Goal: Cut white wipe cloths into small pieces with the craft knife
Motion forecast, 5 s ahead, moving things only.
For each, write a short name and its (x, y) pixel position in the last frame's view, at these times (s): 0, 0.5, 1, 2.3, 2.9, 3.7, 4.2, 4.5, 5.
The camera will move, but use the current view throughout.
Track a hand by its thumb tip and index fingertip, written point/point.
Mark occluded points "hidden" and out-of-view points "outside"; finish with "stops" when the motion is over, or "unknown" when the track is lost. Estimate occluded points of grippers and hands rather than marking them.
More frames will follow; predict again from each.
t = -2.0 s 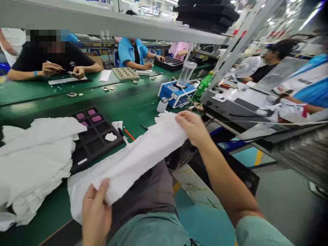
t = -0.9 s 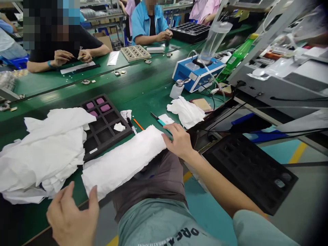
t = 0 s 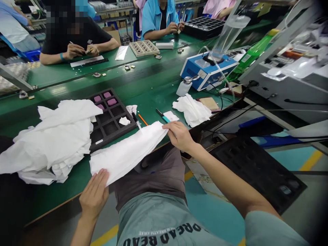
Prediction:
left hand: (106, 180)/(109, 173) (88, 156)/(90, 159) (90, 172)/(95, 170) (100, 168)/(95, 164) (90, 168)/(88, 165) (89, 174)/(87, 167) (81, 175)/(85, 171) (90, 170)/(88, 168) (93, 170)/(90, 166)
right hand: (169, 129)/(161, 130) (159, 122)/(158, 124) (164, 134)/(162, 135) (163, 140)/(165, 138) (170, 137)/(173, 137) (170, 142)/(172, 141) (177, 142)/(173, 144) (171, 140)/(169, 144) (167, 139)/(168, 135)

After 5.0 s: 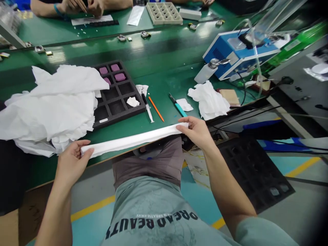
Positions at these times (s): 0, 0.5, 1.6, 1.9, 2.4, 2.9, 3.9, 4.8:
white wipe cloth: (134, 140) (131, 143) (133, 141) (126, 143) (139, 135) (160, 132) (136, 140) (137, 137)
teal craft knife: (179, 108) (179, 108) (179, 108) (176, 105) (190, 105) (169, 159) (161, 149) (165, 143)
left hand: (94, 149)/(90, 144) (151, 152)/(148, 135) (165, 143)/(159, 124) (153, 135)/(150, 127) (146, 128)/(147, 124) (161, 122)/(161, 120) (129, 141)/(126, 132) (145, 144)/(139, 125)
right hand: (176, 127)/(177, 123) (197, 123)/(201, 118) (170, 124)/(171, 115) (175, 109)/(174, 103) (192, 115)/(189, 112) (171, 164)/(169, 159) (161, 153)/(160, 149) (166, 151)/(162, 143)

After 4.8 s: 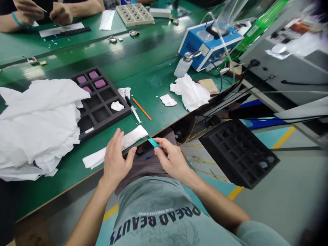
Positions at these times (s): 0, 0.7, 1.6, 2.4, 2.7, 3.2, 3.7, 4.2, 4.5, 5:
white wipe cloth: (126, 141) (138, 154) (154, 181) (152, 186) (152, 186) (152, 188) (152, 183) (145, 161) (135, 155) (137, 149)
teal craft knife: (153, 143) (159, 151) (171, 177) (167, 181) (166, 182) (171, 185) (168, 179) (168, 133) (160, 109) (155, 112)
left hand: (135, 147)/(126, 130) (149, 153)/(147, 165) (159, 178)/(151, 191) (160, 186)/(146, 199) (159, 187)/(145, 200) (160, 186)/(149, 198) (159, 184)/(149, 196) (147, 159)/(150, 158) (136, 149)/(142, 149) (143, 143)/(143, 140)
right hand: (156, 149)/(151, 143) (163, 157)/(156, 152) (173, 179)/(167, 174) (169, 183)/(164, 178) (169, 185)/(163, 179) (169, 183)/(164, 178) (174, 178)/(167, 174) (170, 136)/(167, 133) (164, 114)/(163, 109) (134, 136)/(133, 138)

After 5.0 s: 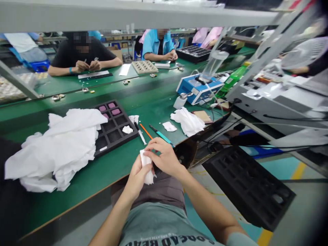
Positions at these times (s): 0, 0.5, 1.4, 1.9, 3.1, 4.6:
white wipe cloth: (147, 165) (149, 168) (148, 151) (131, 159) (145, 149) (146, 159)
teal craft knife: (162, 135) (162, 135) (162, 135) (162, 135) (180, 164) (161, 168)
small cut white cloth pieces: hidden (198, 113) (185, 117) stops
left hand: (152, 160)/(152, 158) (151, 163)/(152, 157) (151, 162)/(148, 150) (119, 165)/(120, 158) (144, 143)/(143, 140) (153, 161)/(149, 165)
right hand: (145, 154)/(144, 155) (195, 111)/(198, 111) (167, 138)/(168, 138) (137, 149)/(137, 145) (181, 168)/(180, 166) (164, 173)/(161, 168)

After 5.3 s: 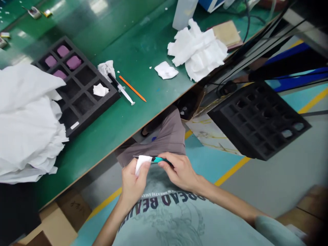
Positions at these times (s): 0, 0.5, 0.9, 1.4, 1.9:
white wipe cloth: (142, 163) (145, 173) (146, 175) (144, 180) (144, 178)
teal craft knife: (158, 160) (163, 167) (163, 171) (164, 175) (158, 172)
left hand: (147, 163)/(143, 173) (153, 174)/(142, 189) (155, 178)/(142, 191) (154, 182)/(140, 193) (154, 183)/(141, 192)
right hand: (159, 162)/(156, 160) (164, 170)/(158, 169) (165, 173)/(159, 173) stops

